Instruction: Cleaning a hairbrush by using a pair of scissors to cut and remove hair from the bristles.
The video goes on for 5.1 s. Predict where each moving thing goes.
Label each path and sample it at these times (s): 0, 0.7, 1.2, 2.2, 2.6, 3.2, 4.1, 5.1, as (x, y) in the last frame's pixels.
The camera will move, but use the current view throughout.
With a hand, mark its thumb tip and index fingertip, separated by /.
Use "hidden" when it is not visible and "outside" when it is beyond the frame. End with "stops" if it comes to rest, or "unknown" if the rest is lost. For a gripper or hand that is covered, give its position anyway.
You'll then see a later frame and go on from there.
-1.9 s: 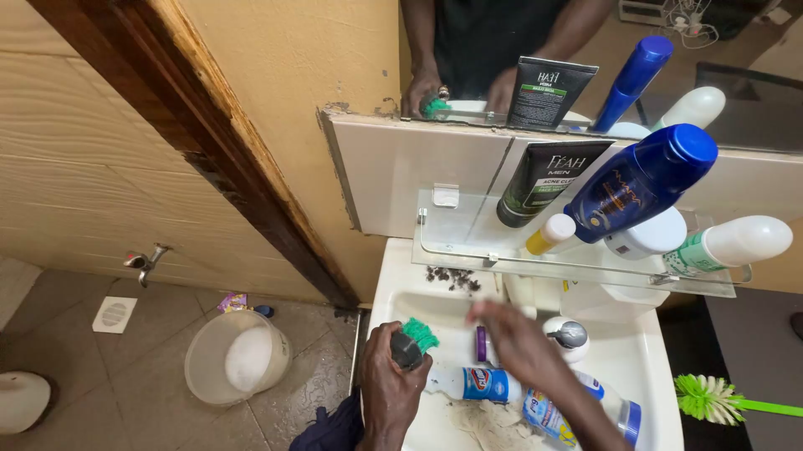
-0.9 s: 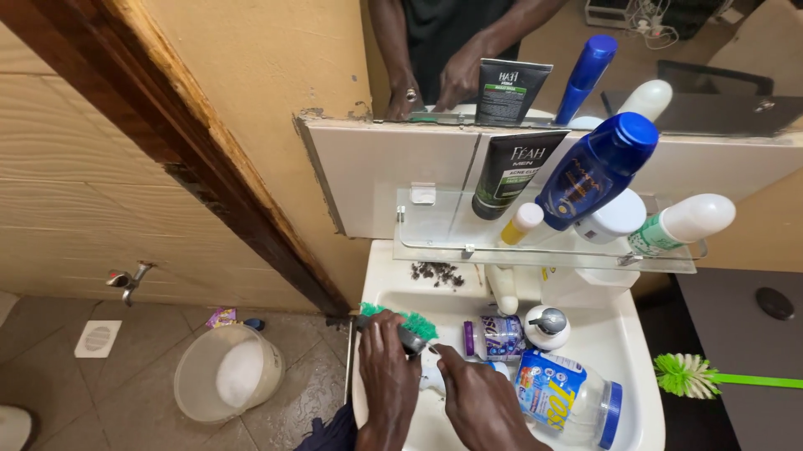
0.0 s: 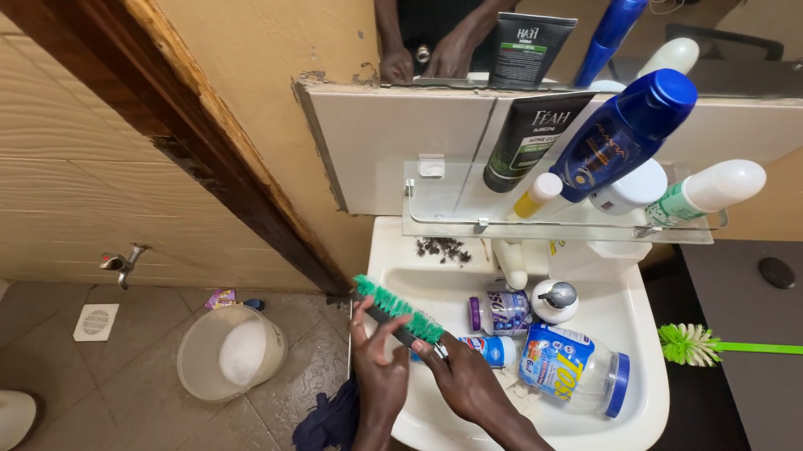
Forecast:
green and white bristled brush: (398, 313) (353, 286) (370, 294) (379, 302) (402, 297) (415, 292) (398, 298) (438, 318)
small metal scissors: (440, 351) (416, 332) (411, 294) (399, 356) hidden hidden hidden hidden
left hand: (402, 347)/(407, 319) (351, 278)/(364, 291) (367, 313)/(388, 318) (365, 294)/(386, 291) (379, 282)/(412, 291) (395, 273)/(421, 278) (377, 283)/(404, 288) (429, 291)/(450, 308)
right hand: (416, 344)/(433, 352) (423, 344)/(415, 332) (383, 295)/(381, 309) (406, 365)/(409, 363) (421, 350)/(423, 378) (437, 339)/(447, 360) (424, 355)/(424, 366) (444, 357)/(444, 362)

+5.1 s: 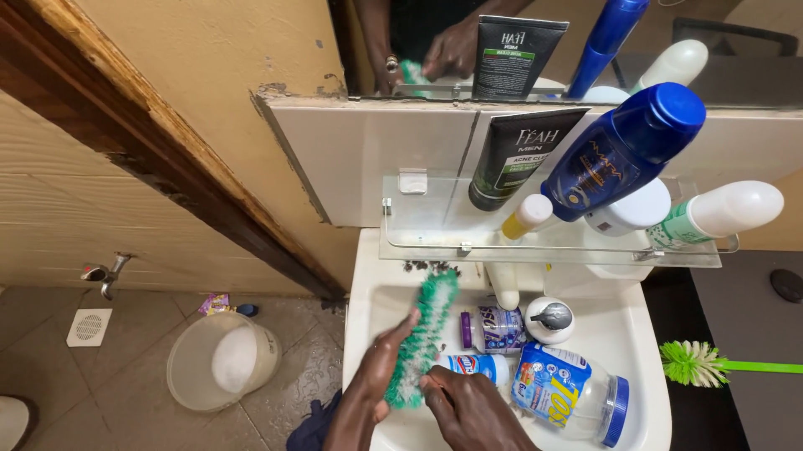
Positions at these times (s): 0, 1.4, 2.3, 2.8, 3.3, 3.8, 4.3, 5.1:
green and white bristled brush: (423, 338) (435, 335) (421, 330) (439, 331) (442, 340) (398, 341) (358, 340) (351, 352)
small metal scissors: hidden hidden (446, 363) hidden hidden hidden (395, 417) (378, 424)
left hand: (413, 311)/(437, 327) (418, 308)/(447, 328) (404, 309)/(432, 317) (422, 304)/(446, 309) (434, 313)/(438, 321) (379, 333)/(407, 326) (328, 338)/(365, 328) (327, 345)/(362, 343)
right hand: (427, 385)/(428, 388) (443, 398)/(442, 408) (456, 377)/(464, 404) (440, 385)/(446, 419) (434, 389)/(455, 417) (418, 382)/(423, 402) (407, 438)/outside (387, 449)/outside

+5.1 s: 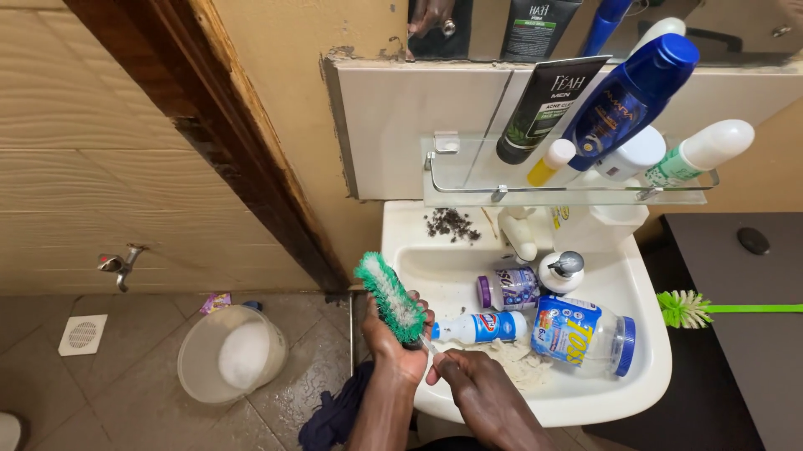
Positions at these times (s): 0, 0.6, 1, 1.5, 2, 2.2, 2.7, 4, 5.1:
green and white bristled brush: (391, 298) (415, 307) (394, 304) (426, 294) (437, 295) (443, 295) (446, 299) (423, 281) (417, 276)
small metal scissors: (429, 347) (435, 340) (439, 334) hidden hidden hidden hidden hidden (461, 306)
left hand: (368, 294)/(401, 290) (389, 301)/(425, 302) (368, 296)/(402, 296) (406, 274)/(437, 287) (417, 274)/(447, 289) (426, 273)/(456, 290) (430, 276)/(457, 293) (398, 271)/(426, 269) (396, 262)/(420, 262)
right hand: (441, 364)/(436, 386) (443, 358)/(438, 385) (451, 345)/(449, 359) (441, 344)/(457, 376) (454, 344)/(462, 370) (450, 339)/(464, 368) (457, 342)/(458, 357) (448, 335)/(453, 330) (443, 320)/(441, 329)

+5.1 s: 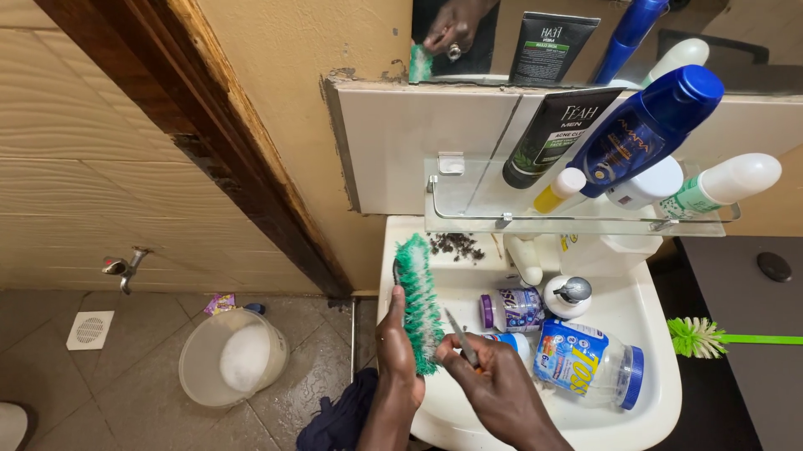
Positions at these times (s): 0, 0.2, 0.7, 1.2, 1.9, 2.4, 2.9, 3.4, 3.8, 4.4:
small metal scissors: (462, 340) (464, 344) (471, 329) (443, 334) (444, 326) (461, 323) (471, 318) (468, 330) (459, 325) (456, 330)
left hand: (396, 289)/(421, 286) (386, 289)/(408, 286) (375, 293)/(400, 280) (389, 290)/(419, 287) (388, 287)/(414, 292) (390, 288)/(416, 288) (389, 291)/(414, 286) (386, 292)/(411, 285) (396, 291)/(420, 308) (396, 292)/(419, 301)
right hand: (442, 355)/(440, 363) (446, 359)/(448, 354) (447, 341)/(449, 344) (436, 345)/(439, 335) (432, 338)/(438, 334) (433, 341)/(443, 328) (443, 330)/(439, 341) (440, 344)/(447, 332) (443, 336)/(449, 347) (448, 347)/(450, 334)

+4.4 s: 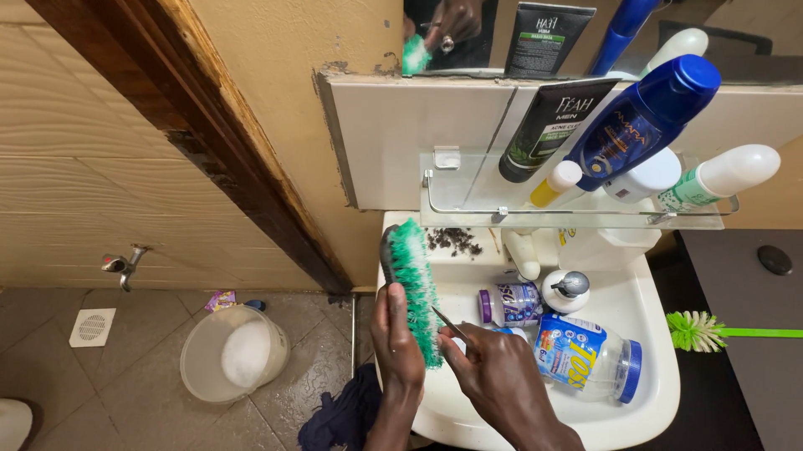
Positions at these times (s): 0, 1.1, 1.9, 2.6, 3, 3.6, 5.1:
green and white bristled brush: (412, 292) (405, 289) (402, 293) (410, 290) (404, 289) (412, 288) (389, 309)
small metal scissors: (450, 326) (478, 325) (461, 327) (455, 329) (462, 334) (449, 337) hidden
left hand: (391, 288)/(415, 297) (375, 287)/(398, 271) (370, 287)/(395, 269) (385, 289)/(409, 278) (373, 288)/(394, 270) (391, 286)/(414, 294) (363, 306)/(387, 295)
right hand: (443, 342)/(445, 329) (448, 341)/(447, 351) (437, 341)/(439, 353) (446, 346)/(453, 332) (441, 351)/(443, 362) (446, 346)/(448, 332) (436, 230)/(450, 218)

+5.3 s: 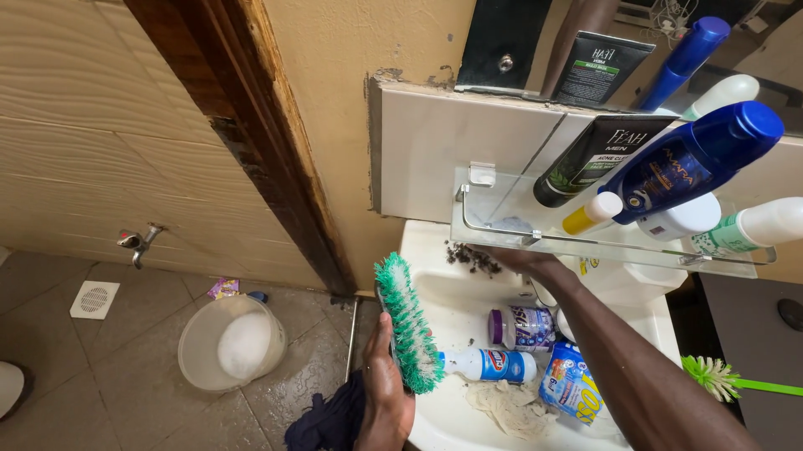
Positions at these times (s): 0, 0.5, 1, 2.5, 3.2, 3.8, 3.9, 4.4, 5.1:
green and white bristled brush: (408, 322) (407, 323) (409, 325) (437, 339) (445, 347) (450, 351) (448, 354) (444, 347) (435, 341)
left hand: (382, 315)/(406, 308) (382, 316)/(406, 308) (384, 318)/(409, 310) (390, 297)/(457, 308) (419, 307)/(459, 324) (430, 310)/(456, 326) (419, 308)/(467, 333) (408, 308)/(458, 330) (393, 309)/(450, 334)
right hand: (468, 242)/(474, 232) (479, 246)/(483, 242) (483, 250)/(491, 250) (438, 401)/(432, 424) (433, 402)/(441, 405) (445, 397)/(447, 399) (440, 398)/(440, 394) (452, 414)/(452, 409) (458, 409)/(457, 406)

